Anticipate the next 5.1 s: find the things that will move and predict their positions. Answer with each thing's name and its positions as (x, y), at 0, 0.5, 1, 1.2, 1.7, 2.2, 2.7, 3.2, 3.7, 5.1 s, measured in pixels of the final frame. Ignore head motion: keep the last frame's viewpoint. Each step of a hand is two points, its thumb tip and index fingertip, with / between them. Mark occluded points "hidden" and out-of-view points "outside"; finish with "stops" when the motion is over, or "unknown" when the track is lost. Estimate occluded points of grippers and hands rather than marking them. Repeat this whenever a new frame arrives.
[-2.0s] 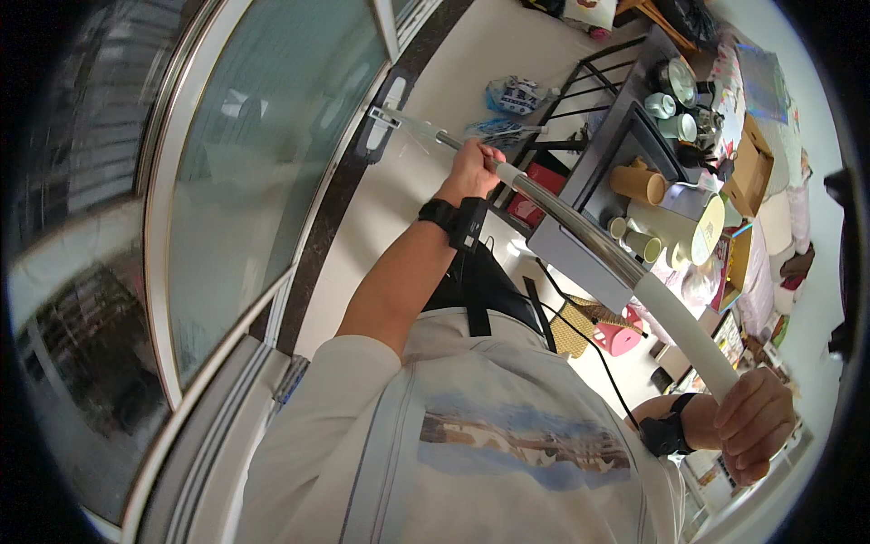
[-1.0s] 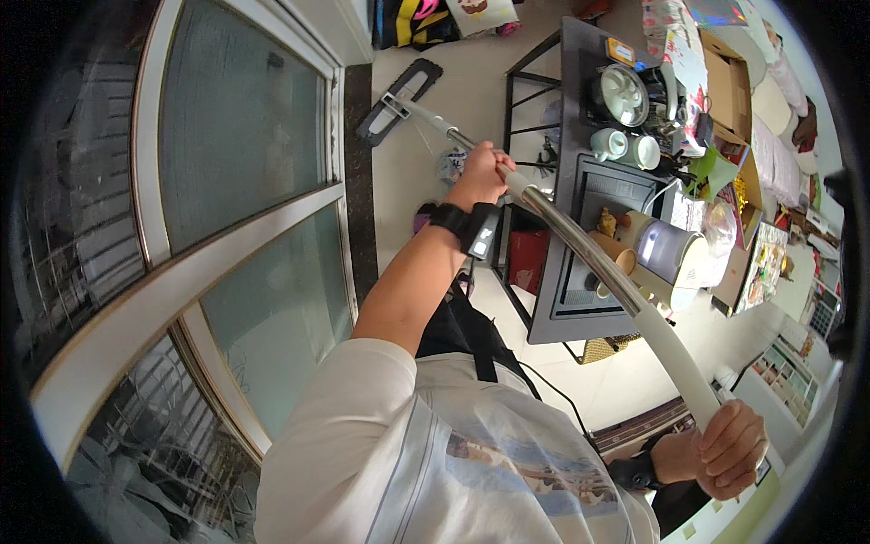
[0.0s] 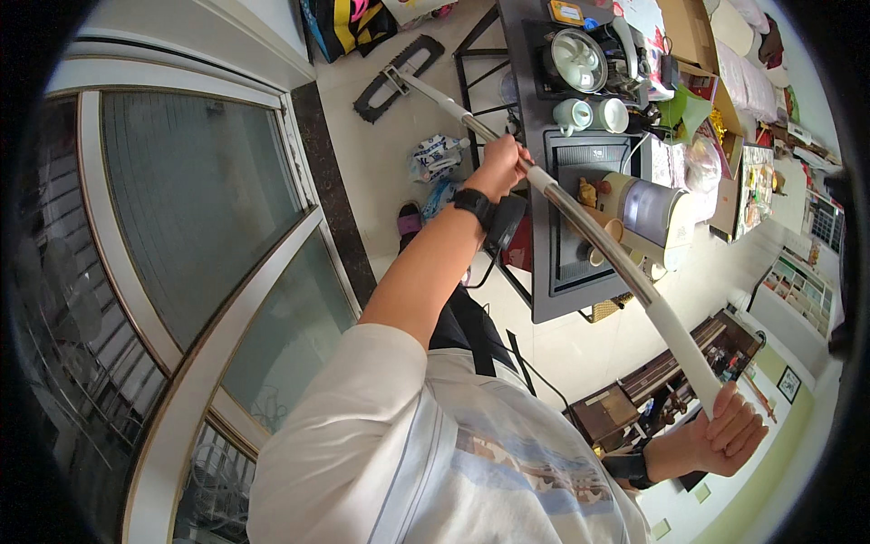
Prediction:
flat mop with metal handle: (538, 178) (554, 206) (532, 249) (523, 259) (545, 319) (552, 411) (522, 452) (564, 455) (558, 451) (584, 459)
left hand: (514, 141)/(518, 147) (528, 165)/(532, 172) (503, 207)/(504, 213) (488, 213)/(491, 220) (506, 266)/(510, 273) (521, 354)/(524, 360) (498, 380)/(499, 385) (546, 401)/(546, 403) (538, 389)/(538, 392) (573, 423)/(573, 422)
right hand: (765, 423)/(734, 450) (748, 428)/(720, 455) (731, 411)/(711, 439) (739, 417)/(714, 443) (756, 421)/(742, 427) (706, 481)/(695, 480) (602, 533)/(604, 525) (622, 526)/(617, 524) (611, 515)/(609, 515) (616, 527)/(609, 529)

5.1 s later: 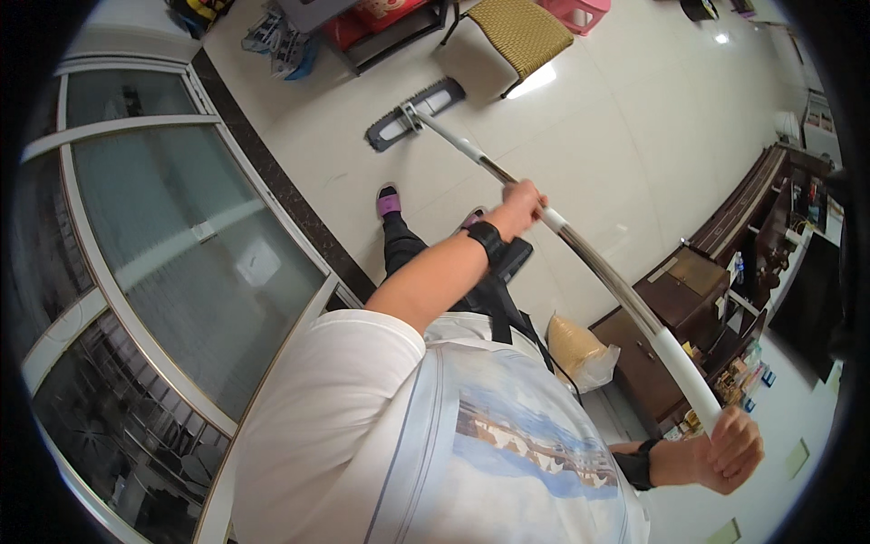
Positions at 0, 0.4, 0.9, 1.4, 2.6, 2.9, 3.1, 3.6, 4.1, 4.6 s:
flat mop with metal handle: (552, 219) (632, 274) (547, 173) (380, 160) (617, 257) (520, 237) (479, 252) (388, 379) (406, 368) (414, 329)
white-framed sliding glass door: (143, 286) (143, 286) (143, 286) (143, 286) (143, 286) (143, 286) (143, 286) (212, 327) (234, 355) (288, 406)
left hand: (534, 192)/(534, 190) (610, 241)/(611, 242) (538, 152)/(542, 158) (392, 147)/(396, 150) (597, 212)/(601, 217) (344, 296)/(346, 301) (271, 422)/(262, 428) (248, 455)/(242, 456) (285, 477)/(279, 477) (343, 500)/(338, 502)
right hand: (754, 453)/(730, 472) (759, 500)/(733, 506) (785, 417)/(753, 436) (716, 258)/(691, 314) (802, 406)/(787, 416) (788, 336)/(771, 351) (804, 359)/(779, 369) outside outside/(678, 531) (739, 529)/(726, 488)

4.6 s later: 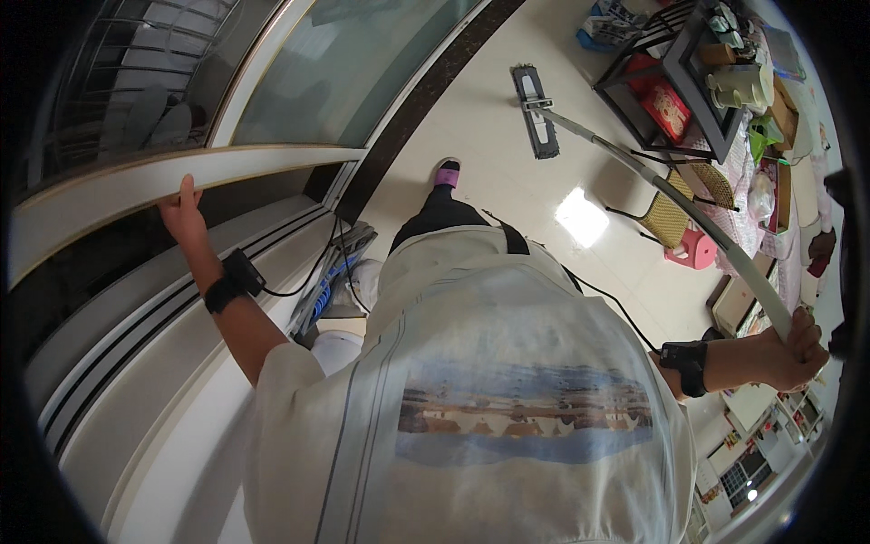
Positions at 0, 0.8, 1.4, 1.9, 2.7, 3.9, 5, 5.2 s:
flat mop with metal handle: (648, 174) (640, 179) (644, 176) (644, 167) (643, 191) (721, 200) (754, 205) (749, 222)
white-framed sliding glass door: (231, 88) (202, 179) (202, 185) outside stops
left hand: (188, 176)/(173, 175) (172, 265)/(164, 298) (175, 289)/(165, 310) (462, 142)/(464, 148) (610, 172)/(611, 174) (655, 192)/(656, 193) (713, 191)/(714, 194) (708, 206)/(709, 209)
right hand: (821, 352)/(801, 357) (822, 341)/(803, 338) (818, 346)/(807, 344) (807, 387)/(781, 390) (769, 360)/(747, 378) (836, 283)/(826, 279) (811, 294)/(802, 305) (804, 318)/(796, 327)

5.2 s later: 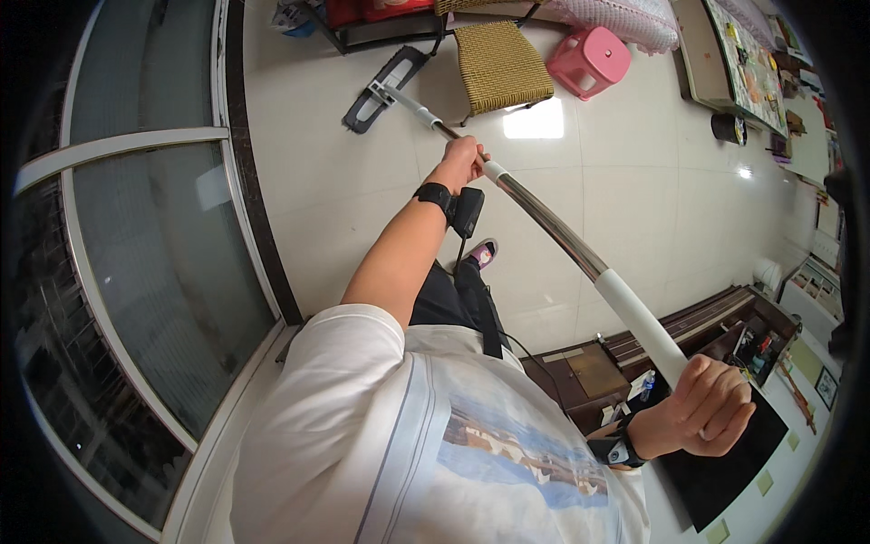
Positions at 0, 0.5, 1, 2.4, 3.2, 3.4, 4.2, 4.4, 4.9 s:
flat mop with metal handle: (493, 170) (570, 299) (548, 209) (507, 312) (445, 317) (495, 299) (540, 47) (579, 57) (413, 18)
left hand: (475, 146)/(479, 148) (531, 253)/(535, 256) (524, 175)/(527, 178) (481, 265)/(483, 268) (422, 245)/(431, 245) (454, 238)/(462, 236) (498, 55)/(505, 57) (534, 66)/(546, 73) (418, 105)/(399, 92)
right hand: (750, 404)/(712, 430) (776, 416)/(752, 434) (767, 346)/(750, 374) (825, 270)/(808, 263) (717, 474)/(748, 425) unknown

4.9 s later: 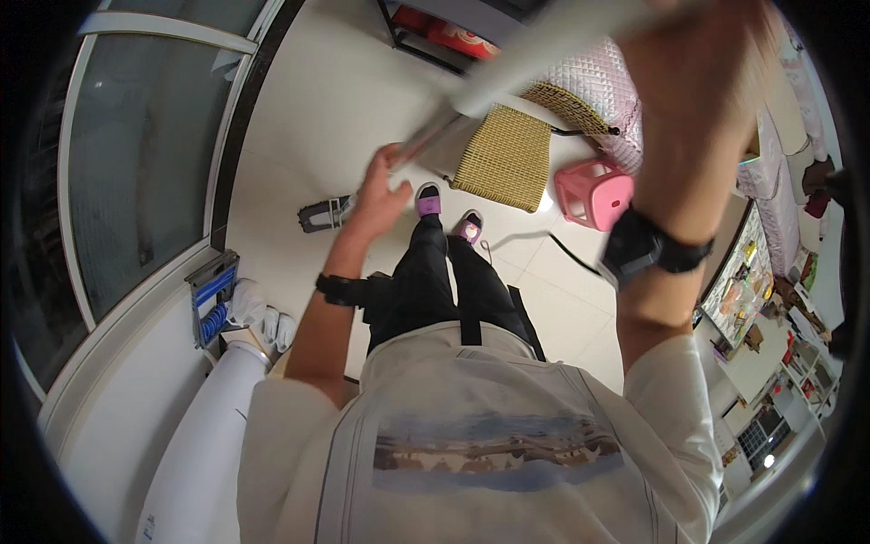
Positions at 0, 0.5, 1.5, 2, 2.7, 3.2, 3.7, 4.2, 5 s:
flat mop with metal handle: (412, 147) (232, 263) (242, 282) (248, 285) (459, 302) (546, 379) (599, 336) (635, 321) (615, 381)
woven wicker chair: (514, 147) (514, 144) (410, 105) (381, 94) (342, 85) stops
left hand: (396, 180)/(389, 156) (180, 289)/(189, 299) (189, 338)/(198, 339) (193, 345)/(202, 347) (442, 246)/(434, 239) (498, 276)/(497, 291) (554, 248)/(556, 257) (585, 230)/(583, 244) (583, 317)/(584, 321)

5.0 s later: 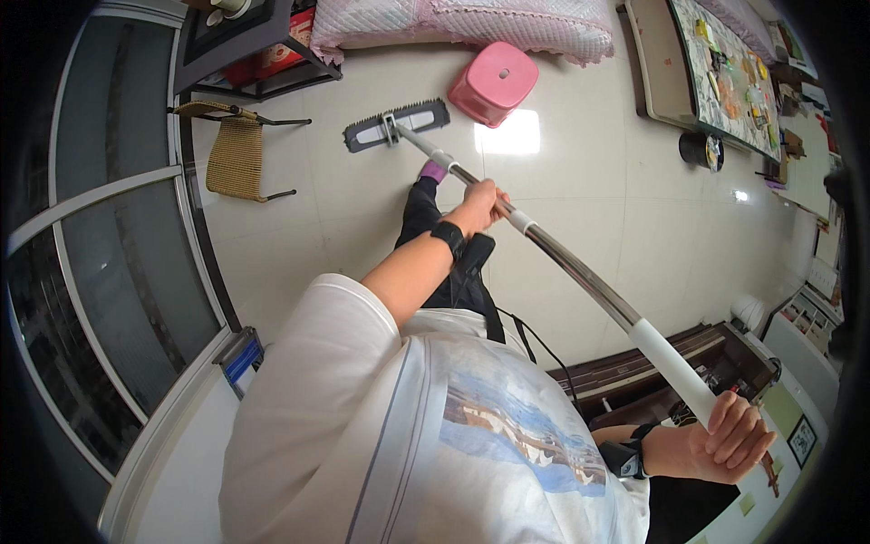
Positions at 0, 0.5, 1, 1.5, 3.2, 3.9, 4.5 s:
flat mop with metal handle: (521, 220) (546, 269) (444, 308) (399, 378) (335, 392) (591, 404) (494, 343)
left hand: (493, 187)/(497, 190) (516, 221)/(516, 222) (442, 248)/(444, 253) (391, 305)/(395, 303) (334, 336)/(338, 333) (580, 334)/(588, 336) (478, 294)/(481, 296)
right hand: (773, 427)/(732, 464) (745, 462)/(712, 476) (683, 476)/(657, 486) (547, 527)/(565, 506) (410, 471)/(430, 468) outside/(683, 533) (690, 456)/(679, 463)

